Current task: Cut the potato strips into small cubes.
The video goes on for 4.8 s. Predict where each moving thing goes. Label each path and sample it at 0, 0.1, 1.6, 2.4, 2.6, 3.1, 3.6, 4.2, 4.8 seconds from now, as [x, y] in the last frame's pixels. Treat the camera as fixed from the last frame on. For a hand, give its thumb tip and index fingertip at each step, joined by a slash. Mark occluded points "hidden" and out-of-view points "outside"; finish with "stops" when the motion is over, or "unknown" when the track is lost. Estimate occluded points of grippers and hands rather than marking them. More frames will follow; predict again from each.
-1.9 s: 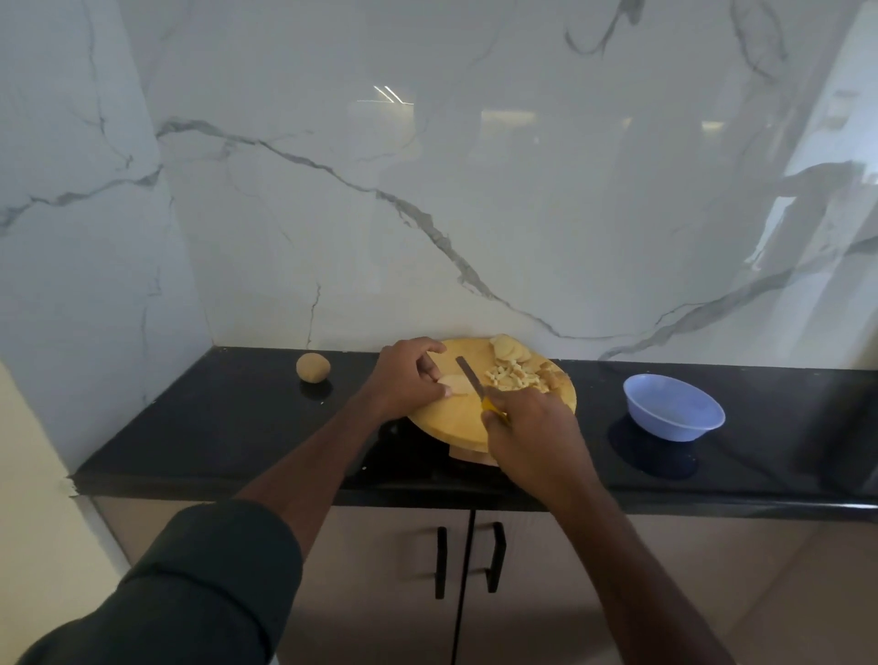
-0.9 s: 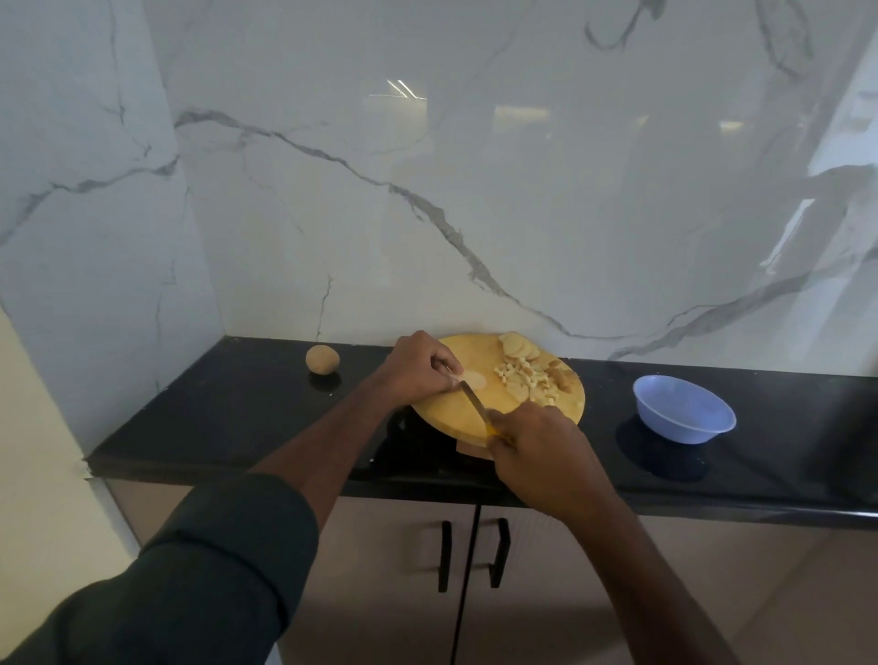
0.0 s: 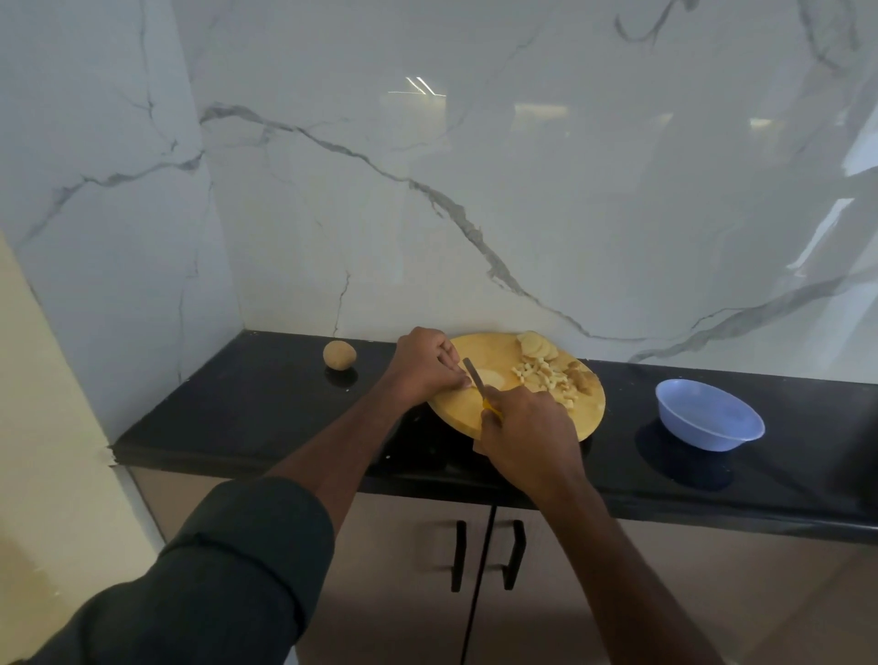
small knife with yellow handle: [486, 398] [484, 398] [538, 414] [527, 409] [524, 410] [525, 404] [513, 401] [506, 388] [499, 389]
left hand: [465, 388]/[455, 368] [467, 388]/[456, 368] [467, 382]/[478, 363] [482, 388]/[488, 367] [493, 393]/[487, 366] [483, 397]/[490, 370] [507, 395]/[481, 382] [499, 392]/[477, 382] [494, 390]/[469, 387]
right hand: [486, 400]/[481, 375] [485, 401]/[479, 381] [544, 418]/[538, 401] [530, 410]/[520, 381] [529, 410]/[520, 385] [528, 417]/[522, 404] [517, 411]/[509, 398] [508, 392]/[500, 378] [506, 404]/[497, 398]

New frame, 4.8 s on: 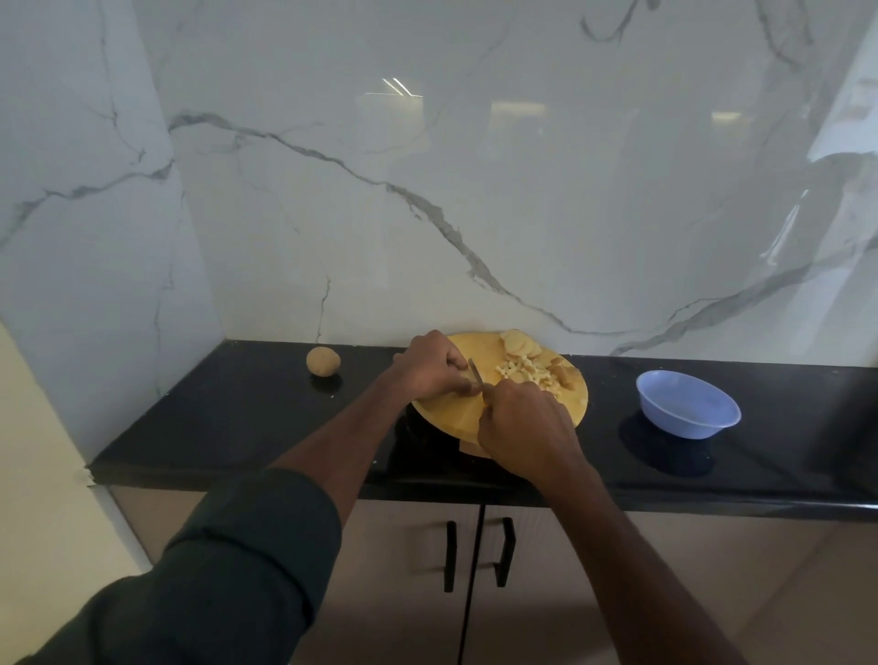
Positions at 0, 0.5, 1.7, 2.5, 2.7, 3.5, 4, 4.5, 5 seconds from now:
small knife with yellow handle: [483, 388] [491, 401] [492, 395] [478, 384] [478, 386] [487, 399] [488, 400] [519, 413] [497, 403]
left hand: [479, 390]/[453, 388] [481, 389]/[469, 372] [479, 391]/[462, 368] [471, 388]/[454, 377] [472, 390]/[465, 381] [485, 386]/[466, 385] [475, 389]/[467, 379] stops
right hand: [490, 403]/[482, 397] [496, 417]/[490, 413] [497, 400]/[486, 384] [485, 393]/[477, 386] [487, 396]/[491, 402] [497, 411]/[481, 395] [495, 408]/[483, 396] [525, 417]/[510, 392] [504, 407]/[491, 392]

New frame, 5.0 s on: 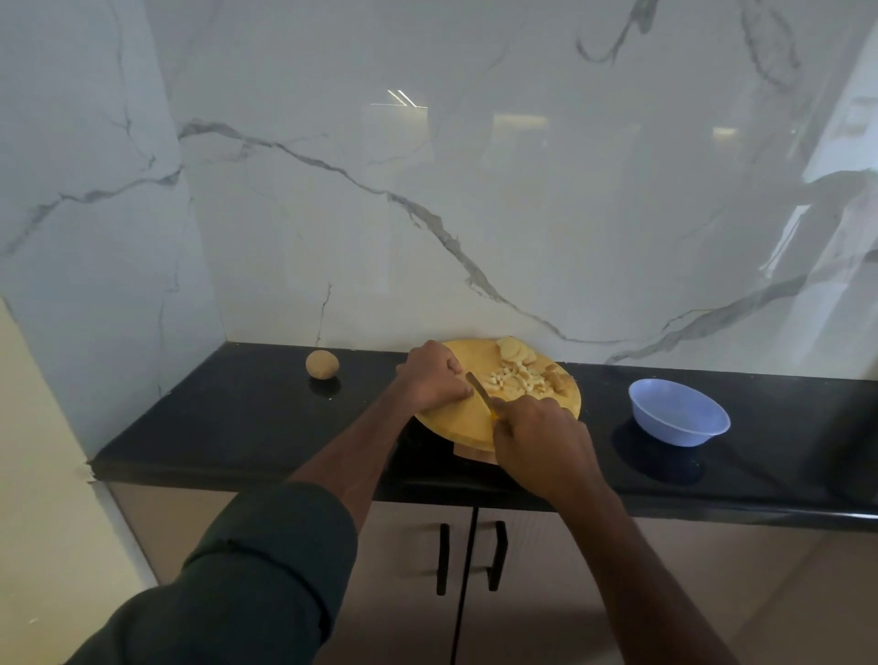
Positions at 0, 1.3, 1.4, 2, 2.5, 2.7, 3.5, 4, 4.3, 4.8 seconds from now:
small knife with yellow handle: [491, 407] [471, 396] [470, 395] [469, 395] [486, 417] [502, 422] [501, 406] [545, 372] [559, 368] [558, 370]
pale potato slice: [465, 381] [457, 383] [457, 382] [458, 382] [463, 377] [464, 375] [461, 370] [484, 370] hidden hidden
left hand: [471, 392]/[461, 383] [463, 395]/[456, 387] [463, 392]/[458, 383] [462, 387]/[459, 383] [465, 383]/[463, 376] [466, 382]/[462, 370] [448, 368]/[458, 365] [474, 359]/[475, 361] [505, 339]/[488, 347] [510, 341]/[500, 344]
right hand: [498, 411]/[486, 397] [476, 398]/[472, 396] [476, 399]/[472, 396] [472, 401]/[469, 393] [490, 422]/[479, 404] [506, 424]/[495, 401] [507, 409]/[497, 388] [547, 386]/[546, 350] [560, 387]/[565, 351] [562, 387]/[563, 353]

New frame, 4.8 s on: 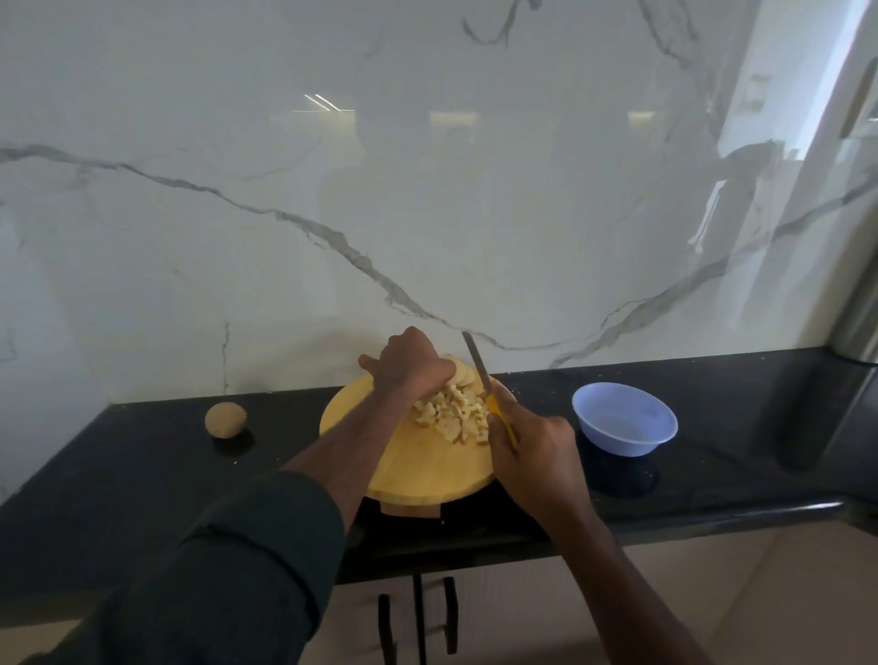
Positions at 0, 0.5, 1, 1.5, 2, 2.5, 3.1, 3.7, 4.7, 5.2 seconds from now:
small knife with yellow handle: [490, 395] [489, 396] [473, 412] [417, 444] [401, 450] [407, 460] [400, 451] [408, 478] [384, 457] [423, 474]
pale potato slice: [454, 369] [429, 351] [375, 440] [375, 434] [374, 425] [380, 427] [377, 428] [373, 423] [371, 430] [369, 432]
left hand: [441, 361]/[431, 367] [432, 357]/[421, 349] [378, 429]/[374, 424] [395, 428]/[380, 430] [389, 424]/[392, 399] [389, 421]/[406, 413] [380, 436]/[380, 414] [381, 436]/[384, 411] [364, 432]/[363, 424] [360, 435]/[359, 424]
right hand: [496, 415]/[494, 373] [494, 418]/[495, 377] [476, 435]/[477, 390] [422, 451]/[411, 414] [403, 457]/[395, 433] [414, 470]/[408, 458] [399, 458]/[391, 432] [410, 487]/[401, 459] [389, 465]/[403, 481] [433, 483]/[456, 511]

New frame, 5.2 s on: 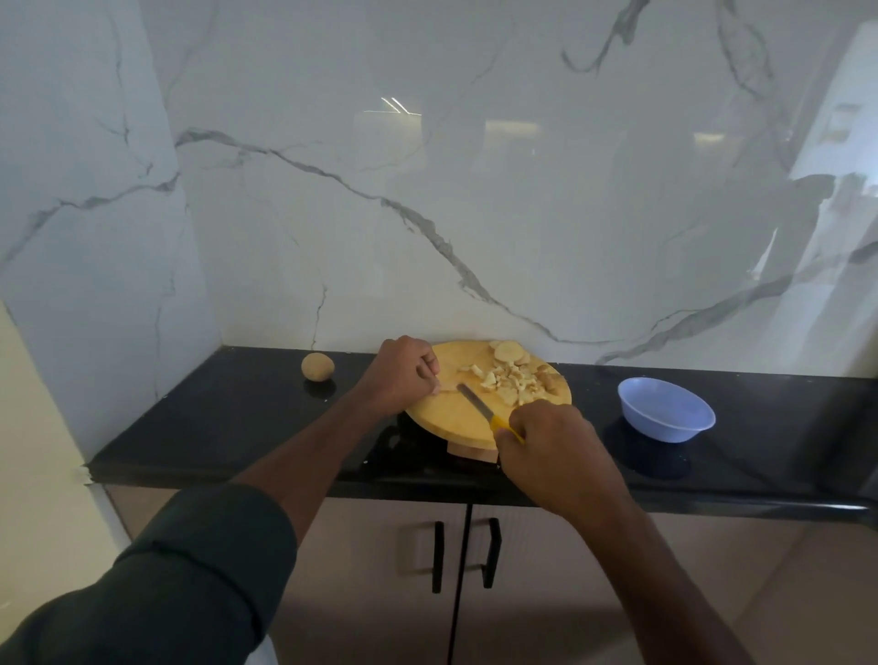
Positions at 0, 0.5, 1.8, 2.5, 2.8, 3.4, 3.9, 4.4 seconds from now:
small knife with yellow handle: [492, 418] [454, 402] [502, 421] [501, 409] [495, 417] [490, 422] [491, 419] [487, 396]
left hand: [432, 390]/[434, 380] [427, 383]/[431, 377] [464, 384]/[470, 381] [460, 391]/[466, 377] [435, 389]/[424, 389] [432, 386]/[435, 385] [446, 393]/[439, 385] [467, 395]/[436, 386]
right hand: [500, 426]/[517, 451] [460, 406]/[474, 424] [505, 428]/[522, 455] [506, 417]/[522, 444] [501, 425]/[521, 451] [493, 430]/[513, 453] [496, 427]/[518, 449] [491, 405]/[506, 424]

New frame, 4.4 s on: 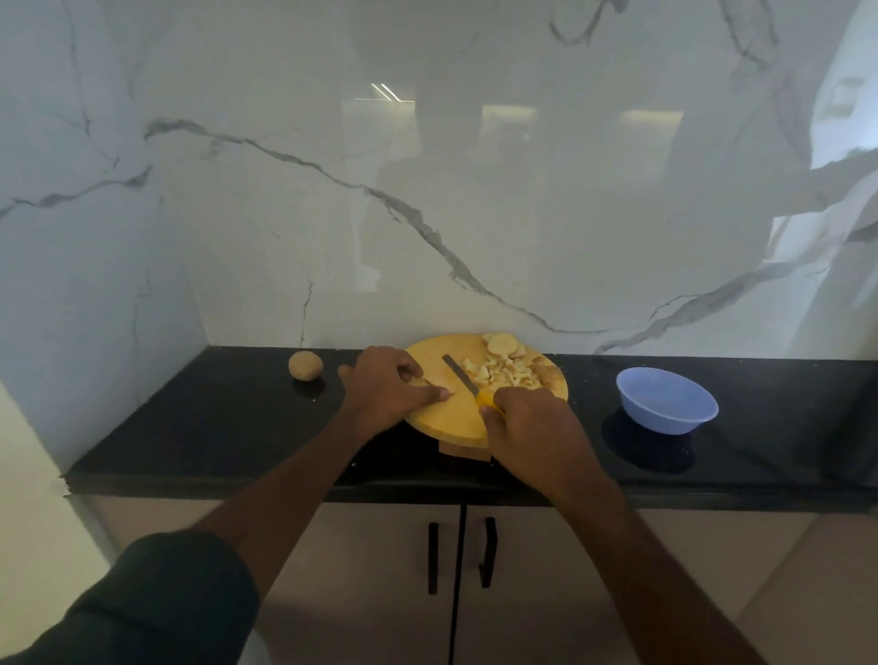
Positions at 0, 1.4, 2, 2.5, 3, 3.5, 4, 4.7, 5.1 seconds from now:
small knife with yellow handle: [479, 392] [483, 417] [490, 399] [455, 408] [489, 394] [464, 394] [496, 390] stops
round potato slice: [502, 344] [502, 344] [502, 344] [502, 344] [502, 344] [502, 344] [499, 344] [494, 344] [470, 344]
left hand: [458, 392]/[427, 382] [450, 382]/[436, 385] [462, 390]/[436, 387] [410, 369]/[435, 371] [426, 361]/[423, 365] [429, 339]/[441, 341] [507, 342]/[529, 346] [486, 340]/[513, 353] [476, 341]/[495, 349]
right hand: [482, 402]/[498, 421] [493, 430]/[516, 446] [496, 409]/[511, 434] [460, 420]/[475, 422] [494, 402]/[510, 416] [469, 398]/[486, 411] [502, 396]/[527, 425] [500, 395]/[530, 423] [499, 396]/[519, 420]

